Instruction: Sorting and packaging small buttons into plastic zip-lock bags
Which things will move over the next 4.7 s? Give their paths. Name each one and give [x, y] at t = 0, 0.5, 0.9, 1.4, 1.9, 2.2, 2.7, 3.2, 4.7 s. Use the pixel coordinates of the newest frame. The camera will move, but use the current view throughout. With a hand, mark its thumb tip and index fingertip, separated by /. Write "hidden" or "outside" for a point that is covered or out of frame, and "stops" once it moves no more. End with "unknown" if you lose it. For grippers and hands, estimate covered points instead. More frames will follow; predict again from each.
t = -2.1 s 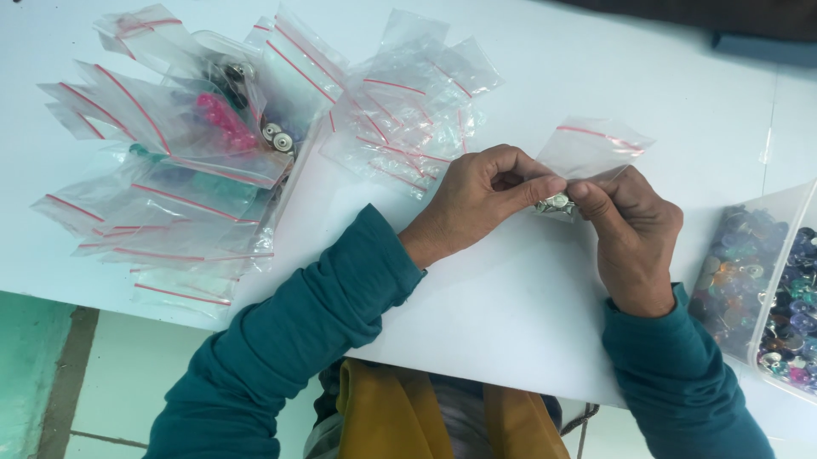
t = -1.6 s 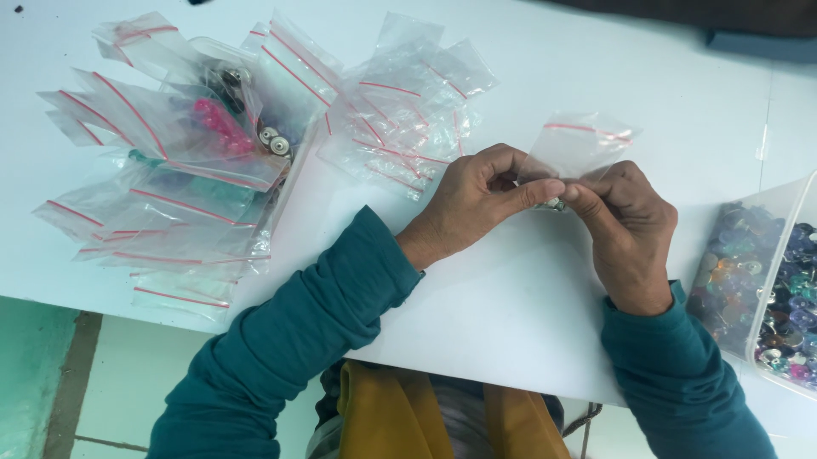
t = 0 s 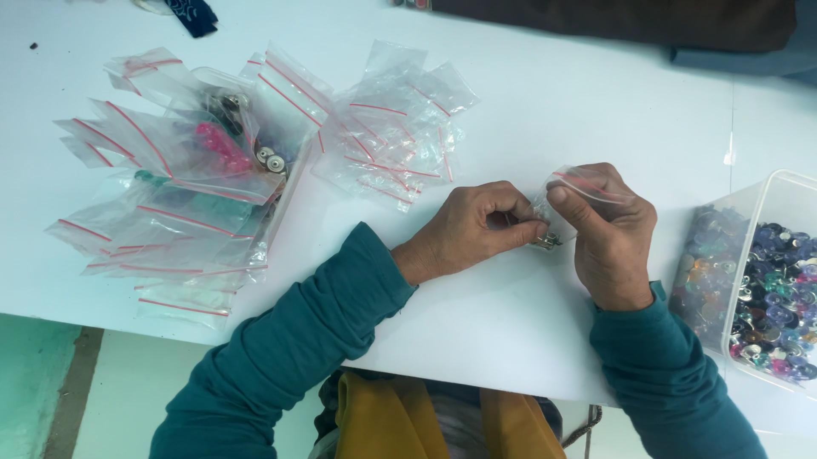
zip bag of silver metal buttons: [569, 204] [561, 181] [564, 191] [535, 206] [532, 196] [534, 190] [534, 193] [540, 203] [532, 172]
left hand: [543, 232]/[532, 229] [535, 205]/[529, 209] [546, 216]/[536, 206] [537, 203]/[536, 192] [523, 180]/[520, 181] [519, 172]/[514, 171] [517, 174]/[511, 178] [522, 179]/[521, 178] [523, 183]/[516, 181]
right hand: [554, 188]/[555, 186] [580, 175]/[572, 180] [578, 179]/[577, 182] [562, 191]/[560, 186] [568, 189]/[570, 187] [584, 178]/[587, 184] [571, 201]/[571, 177] [494, 215]/[501, 218] [526, 206]/[550, 178]

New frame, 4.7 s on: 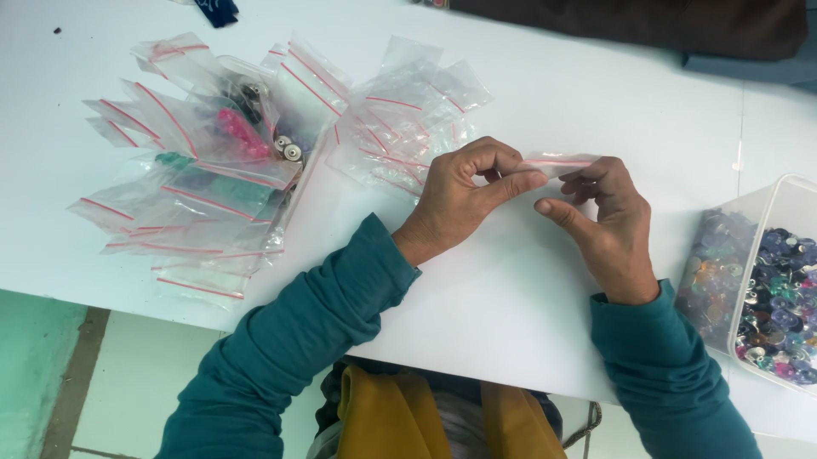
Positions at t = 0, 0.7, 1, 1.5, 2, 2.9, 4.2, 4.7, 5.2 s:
zip bag of silver metal buttons: [546, 171] [550, 184] [567, 185] [531, 174] [445, 126] [303, 131] [241, 135] stops
left hand: [539, 180]/[531, 178] [545, 192]/[536, 189] [544, 207]/[534, 203] [493, 281]/[515, 234] [277, 110]/[303, 126] [245, 99]/[256, 95] [709, 324]/[719, 285] [758, 283]/[774, 273] [709, 290]/[709, 272]
right hand: [539, 204]/[563, 178] [565, 189]/[574, 188] [565, 199]/[571, 192] [550, 181]/[552, 183] [443, 126]/[441, 132] [239, 136]/[235, 93] [772, 385]/outside [814, 310]/outside outside/[812, 264]

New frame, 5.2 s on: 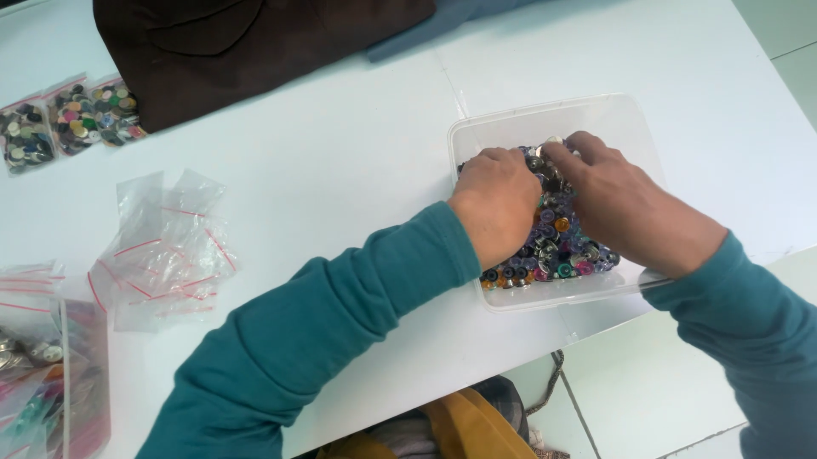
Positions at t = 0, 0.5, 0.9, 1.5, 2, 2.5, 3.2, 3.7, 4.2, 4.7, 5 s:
translucent purple button: hidden hidden hidden hidden hidden [466, 181] hidden hidden [330, 216] stops
left hand: [509, 208]/[505, 190] [506, 209]/[512, 189] [528, 186]/[533, 161] [518, 169]/[532, 181] [535, 187]/[538, 195] [434, 170]/[436, 179] [295, 220]/[296, 231] [334, 181]/[326, 188] [522, 198]/[529, 201] [497, 197]/[516, 193] [487, 184]/[501, 195]
right hand: [600, 198]/[544, 149] [555, 265]/[537, 178] [553, 189]/[545, 150] [570, 183]/[564, 176] [563, 196]/[558, 196] [483, 180]/[470, 168] [328, 217]/[321, 208] [355, 182]/[345, 173] [553, 212]/[545, 198] [544, 221]/[536, 209] [539, 210]/[538, 206]

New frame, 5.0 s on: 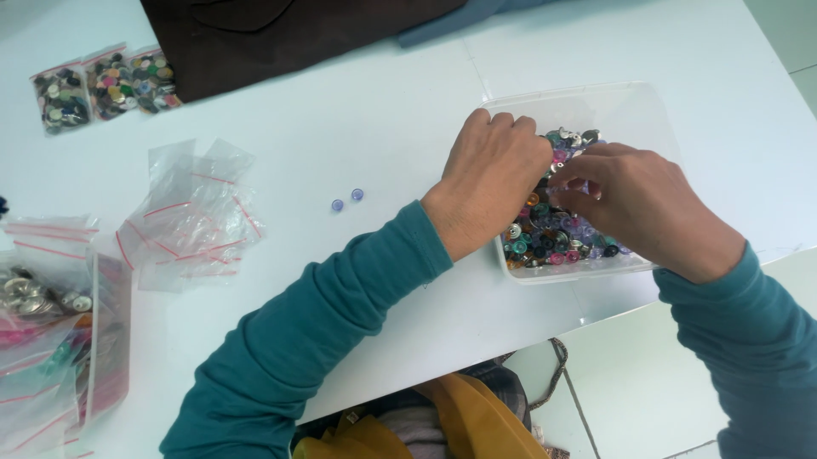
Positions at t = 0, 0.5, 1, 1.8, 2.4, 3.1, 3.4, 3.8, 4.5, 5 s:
translucent purple button: hidden [356, 211] [347, 225] stops
translucent purple button: [553, 190] [398, 223] [365, 213] stops
translucent purple button: hidden hidden hidden hidden hidden hidden [381, 222] [354, 250] stops
translucent purple button: hidden hidden hidden hidden hidden [537, 168] [415, 222] [373, 239] stops
left hand: [509, 171]/[522, 181] [357, 217]/[341, 214] [340, 229]/[327, 228] [434, 194]/[417, 183] [517, 183]/[530, 190] [466, 156]/[480, 176] [371, 227]/[357, 226] [340, 255]/[333, 248] [416, 216]/[405, 201] [518, 184]/[531, 203]
right hand: [559, 195]/[557, 192] [400, 243]/[392, 217] [369, 219]/[363, 207] [458, 222]/[452, 199] [575, 190]/[563, 183] [543, 175]/[544, 165] [415, 239]/[415, 215] [373, 242]/[371, 232] [430, 239]/[426, 215] [584, 185]/[578, 176]

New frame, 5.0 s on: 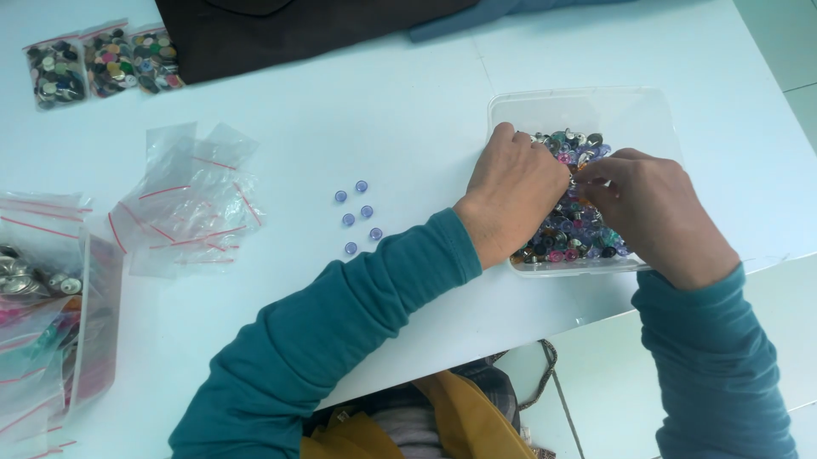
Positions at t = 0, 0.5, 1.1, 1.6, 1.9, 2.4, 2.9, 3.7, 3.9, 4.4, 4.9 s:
translucent purple button: hidden hidden [555, 167] [384, 259] [381, 257] hidden hidden [378, 251] stops
left hand: [521, 184]/[534, 204] [521, 186]/[535, 198] [486, 161]/[478, 187] [352, 273]/[328, 270] [349, 272]/[336, 262] [380, 242]/[366, 242] [555, 214]/[556, 212] [548, 207]/[553, 224] [552, 204]/[553, 219] [543, 194]/[548, 212] [514, 192]/[524, 190]
right hand: [586, 189]/[580, 179] [584, 190]/[567, 188] [559, 176]/[561, 164] [383, 268]/[376, 254] [380, 260]/[377, 248] [411, 272]/[408, 254] [586, 225]/[585, 220] [568, 219]/[581, 221] [578, 213]/[590, 220] [571, 222]/[585, 231] [557, 199]/[557, 189]

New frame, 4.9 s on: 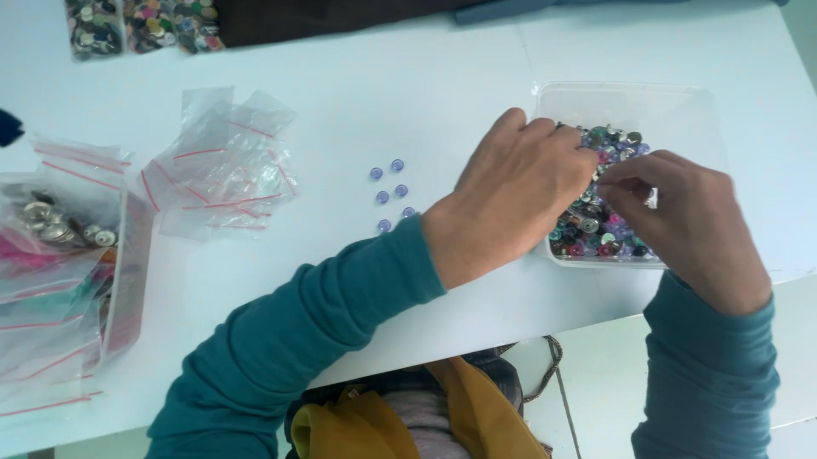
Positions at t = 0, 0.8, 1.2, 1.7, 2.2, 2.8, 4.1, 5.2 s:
empty clear zip bag with red strip: hidden hidden [254, 141] [254, 141] [269, 166] [367, 158] [381, 200] [389, 178]
left hand: [563, 181]/[574, 179] [380, 277]/[373, 267] [323, 256]/[316, 239] [252, 245]/[240, 220] [256, 248]/[253, 234] [342, 171]/[336, 168] [372, 227]/[358, 165] [354, 210]/[337, 147]
right hand: [603, 192]/[603, 182] [419, 266]/[411, 258] [388, 241]/[380, 232] [216, 154]/[188, 126] [235, 164]/[233, 160] [343, 169]/[333, 157] [370, 204]/[375, 209] [392, 174]/[378, 168]

